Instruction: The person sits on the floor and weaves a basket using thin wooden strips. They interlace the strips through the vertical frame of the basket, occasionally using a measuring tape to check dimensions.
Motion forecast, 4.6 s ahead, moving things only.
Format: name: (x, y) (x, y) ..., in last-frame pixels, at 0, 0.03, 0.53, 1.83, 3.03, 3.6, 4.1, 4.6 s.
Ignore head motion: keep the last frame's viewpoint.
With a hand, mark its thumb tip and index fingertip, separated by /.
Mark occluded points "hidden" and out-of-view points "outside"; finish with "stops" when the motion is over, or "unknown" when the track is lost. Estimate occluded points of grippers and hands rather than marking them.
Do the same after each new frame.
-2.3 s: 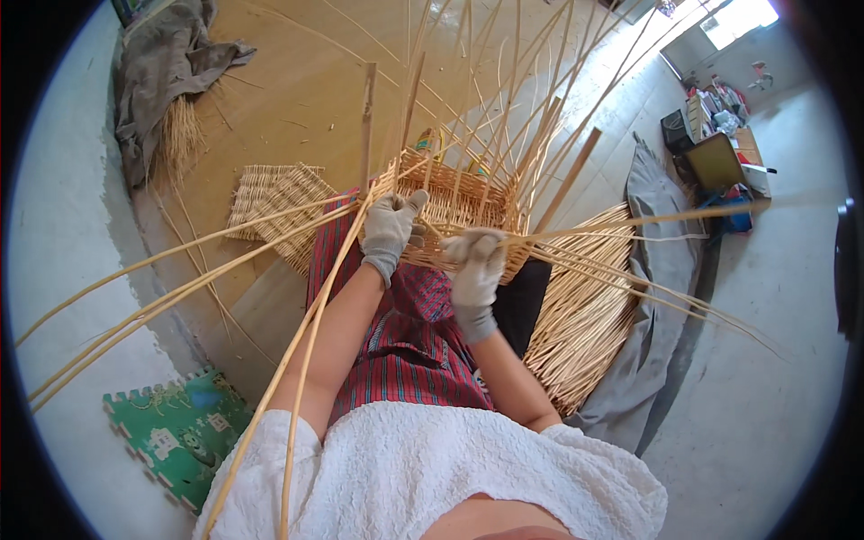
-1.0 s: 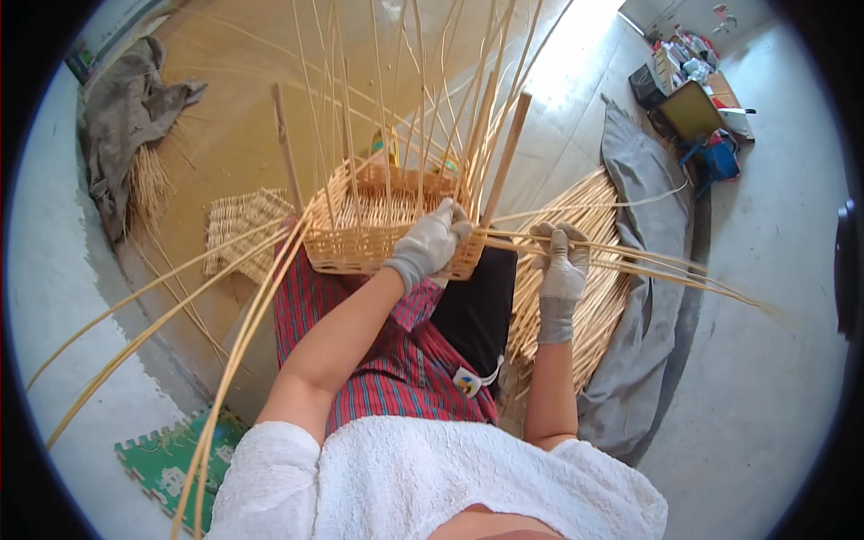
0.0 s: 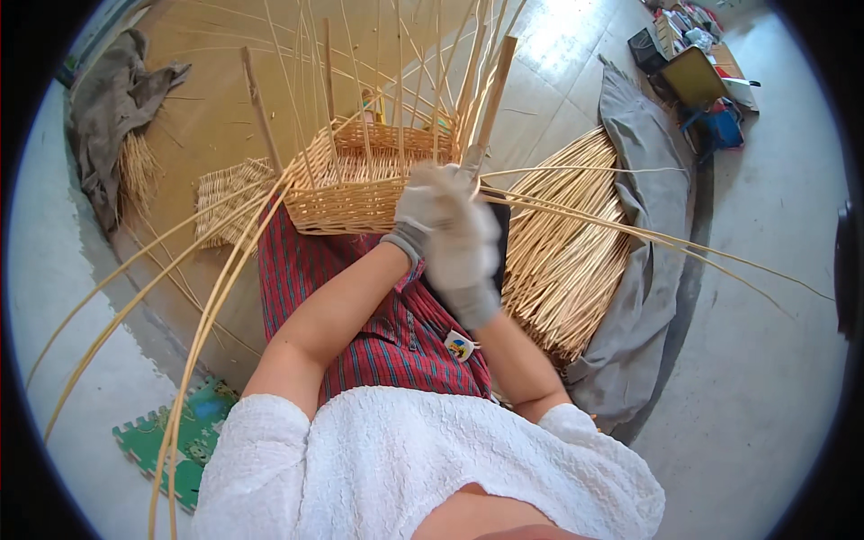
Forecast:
thin wicker strip: (466, 197) (451, 205) (425, 95) hidden hidden hidden hidden hidden
thin wicker strip: hidden hidden hidden (244, 384) (281, 53) (520, 186) (526, 170) (523, 131)
left hand: (468, 197)/(471, 163) (471, 195)/(472, 162) (434, 104)/(433, 116) (284, 192)/(263, 165) (326, 177)/(307, 163) (353, 197)/(349, 189) (372, 176)/(363, 186) (381, 164)/(358, 164)
right hand: (548, 182)/(540, 152) (526, 183)/(524, 153) (448, 174)/(475, 167) (277, 371)/(289, 348) (300, 84)/(297, 48) (431, 189)/(429, 179) (453, 165)/(441, 141) (416, 175)/(401, 191)

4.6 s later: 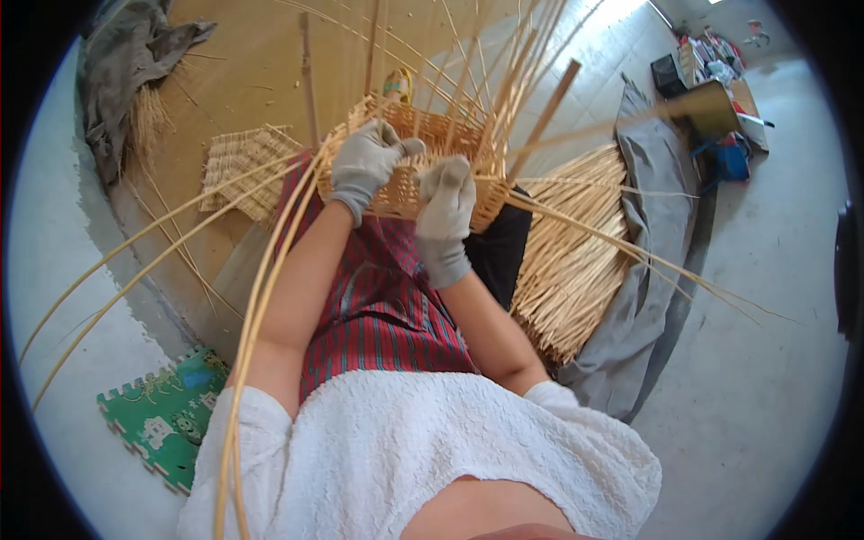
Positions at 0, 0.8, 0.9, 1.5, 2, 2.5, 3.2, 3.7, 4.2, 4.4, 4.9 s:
thin wicker strip: (567, 138) (599, 226) (602, 225) hidden hidden hidden hidden hidden hidden hidden hidden
thin wicker strip: hidden hidden hidden (222, 308) (490, 154) (412, 62) (561, 202) (625, 181) (565, 51) (590, 43) hidden
left hand: (417, 146)/(393, 143) (460, 162)/(454, 160) (452, 170)/(444, 158) (312, 180)/(308, 155) (309, 189)/(325, 181) (369, 151)/(369, 162) (415, 154)/(402, 140) (434, 157)/(427, 161) (495, 169)/(487, 176) (490, 170)/(483, 176) (270, 193)/(291, 182)
right hand: (458, 162)/(438, 176) (526, 198)/(540, 185) (483, 196)/(502, 167) (269, 290)/(240, 271) (457, 141)/(463, 130) (403, 84)/(420, 43) (510, 181)/(516, 180) (530, 167)/(540, 151) (547, 112)/(576, 77) (539, 133)/(561, 99) (324, 236)/(313, 221)

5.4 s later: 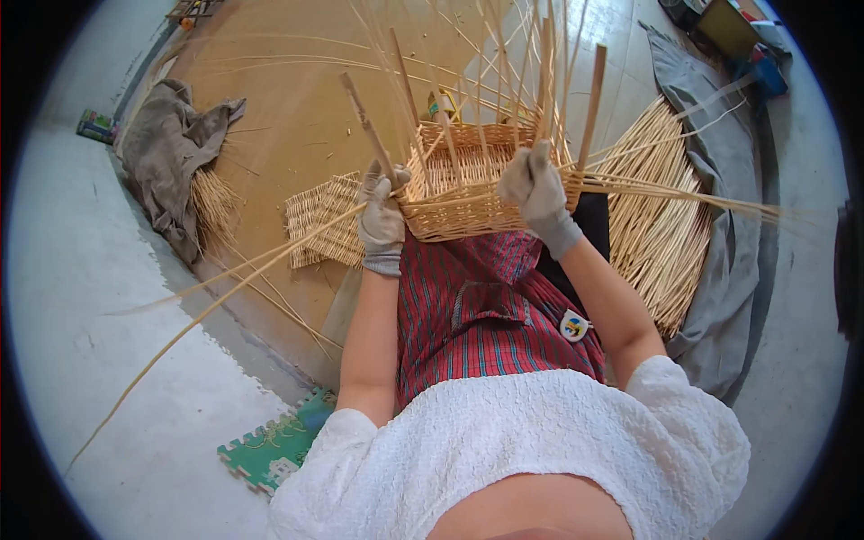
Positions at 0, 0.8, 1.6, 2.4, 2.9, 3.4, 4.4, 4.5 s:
woven wicker basket: (483, 182) (485, 175) (482, 173) (488, 176) (502, 181) (479, 180) (492, 182) (503, 182)
thin wicker strip: (574, 148) (387, 70) (604, 183) (658, 102) (671, 161) (708, 160) (677, 185) hidden
left hand: (382, 178)/(385, 159) (433, 179)/(417, 178) (467, 170)/(456, 167) (484, 175)/(453, 154) (470, 147)/(453, 137) (523, 171)/(515, 168) (497, 202)/(485, 180) (443, 213)/(426, 192)
right hand: (539, 156)/(506, 179) (411, 96)/(400, 62) (544, 180)/(543, 172) (553, 164)/(547, 158) (562, 168)/(560, 164) (538, 201)/(547, 200) (515, 182)/(504, 164) (438, 157)/(451, 133)

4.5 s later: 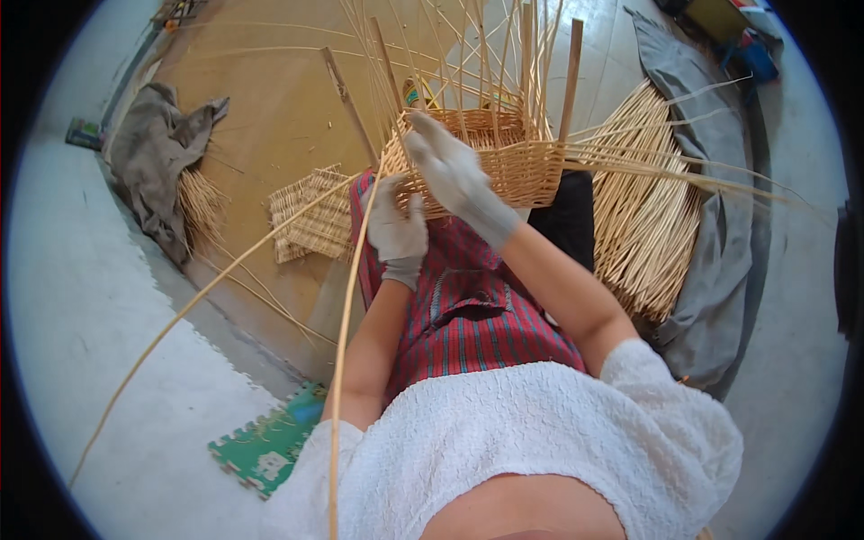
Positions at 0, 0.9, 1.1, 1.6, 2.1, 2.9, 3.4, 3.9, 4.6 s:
woven wicker basket: (475, 162) (466, 164) (473, 168) (465, 163) (459, 163) (468, 152) (455, 161) (460, 160) (463, 160)
thin wicker strip: hidden outside (327, 30) (462, 114) (473, 93) (628, 148) (629, 132) outside (443, 174)
left hand: (418, 198)/(399, 177) (383, 196)/(363, 175) (381, 200)/(367, 181) (384, 193)/(375, 181) (417, 166)/(417, 168) (415, 135)/(408, 129) (475, 146)/(474, 146) (527, 137)/(520, 139) (470, 161)/(470, 151)
right hand: (406, 140)/(421, 117) (348, 67)/(335, 67) (367, 87)/(351, 113) (463, 138)/(443, 163) (458, 124)/(459, 106) (553, 140)/(548, 136) (571, 132)/(565, 113) (573, 35)/(577, 9) (536, 130)/(550, 114)

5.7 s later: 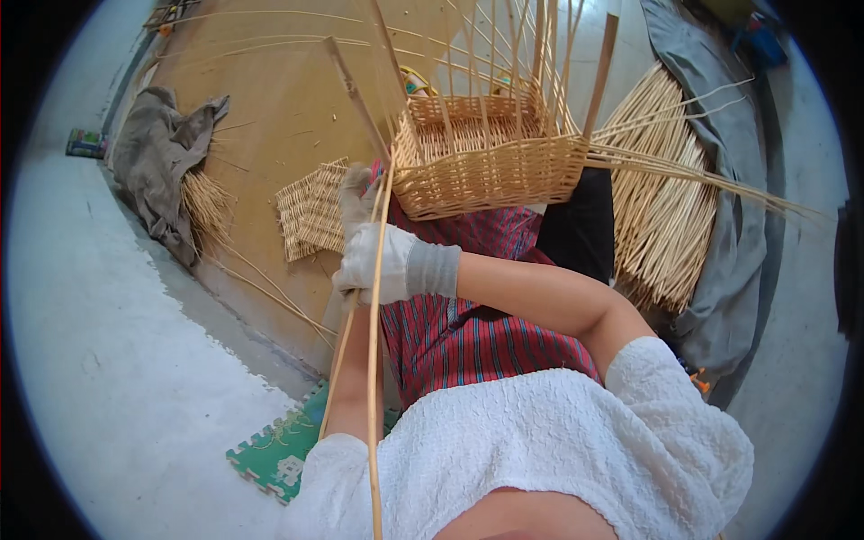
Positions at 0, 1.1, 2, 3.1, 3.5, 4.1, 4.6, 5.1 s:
woven wicker basket: (486, 159) (485, 154) (474, 153) (469, 146) (476, 153) (467, 150) (477, 152) (481, 148)
thin wicker strip: (346, 331) (326, 346) (581, 138) (595, 178) (460, 36) (647, 150) outside hidden
thin wicker strip: (373, 351) (373, 351) (373, 351) (373, 351) (373, 351) (373, 351) (373, 351) (393, 343)
left hand: (375, 189)/(381, 176) (386, 204)/(385, 180) (406, 173)/(393, 165) (450, 173)/(443, 160) (464, 144)/(459, 157) (464, 141)/(451, 140) (523, 122)/(512, 134) (421, 189)/(401, 167)
right hand: (361, 301)/(352, 285) (351, 253)/(365, 244) (491, 150)/(486, 139) (543, 163)/(538, 156) (469, 72)/(459, 42) (553, 148)/(551, 142) (577, 80)/(583, 47) (398, 249)/(372, 217)

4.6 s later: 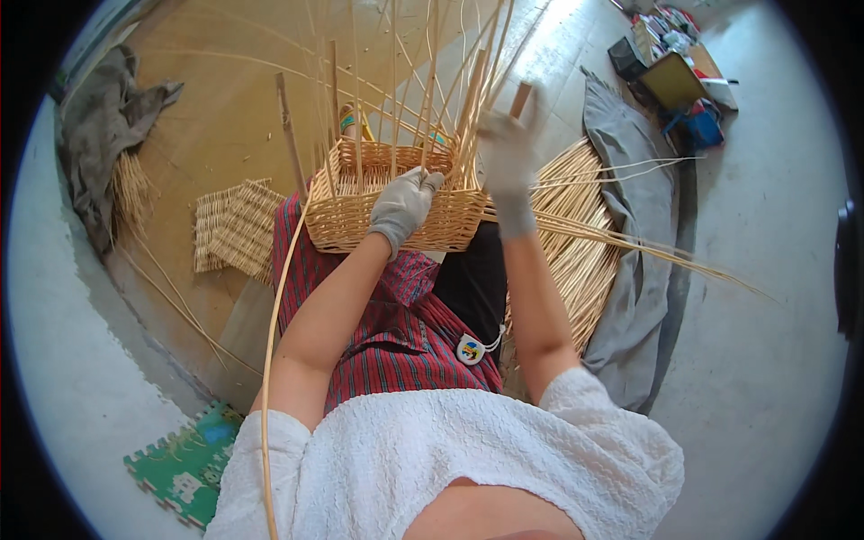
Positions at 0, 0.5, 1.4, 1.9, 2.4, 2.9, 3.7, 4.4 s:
thin wicker strip: (269, 358) (294, 363) (353, 89) (511, 148) (429, 66) (493, 80) (332, 222) (472, 94)
left hand: (439, 178)/(427, 188) (334, 225)/(321, 201) (353, 183)/(352, 196) (357, 154)/(337, 155) (411, 177)/(409, 194) (437, 210)/(458, 170) (422, 205)/(425, 187) (465, 134)/(458, 109)
right hand: (496, 148)/(509, 119) (307, 274)/(290, 240) (384, 144)/(391, 119) (407, 196)/(400, 196) (441, 126)/(438, 101) (521, 149)/(529, 125) (480, 178)/(500, 158) (460, 184)/(484, 180)

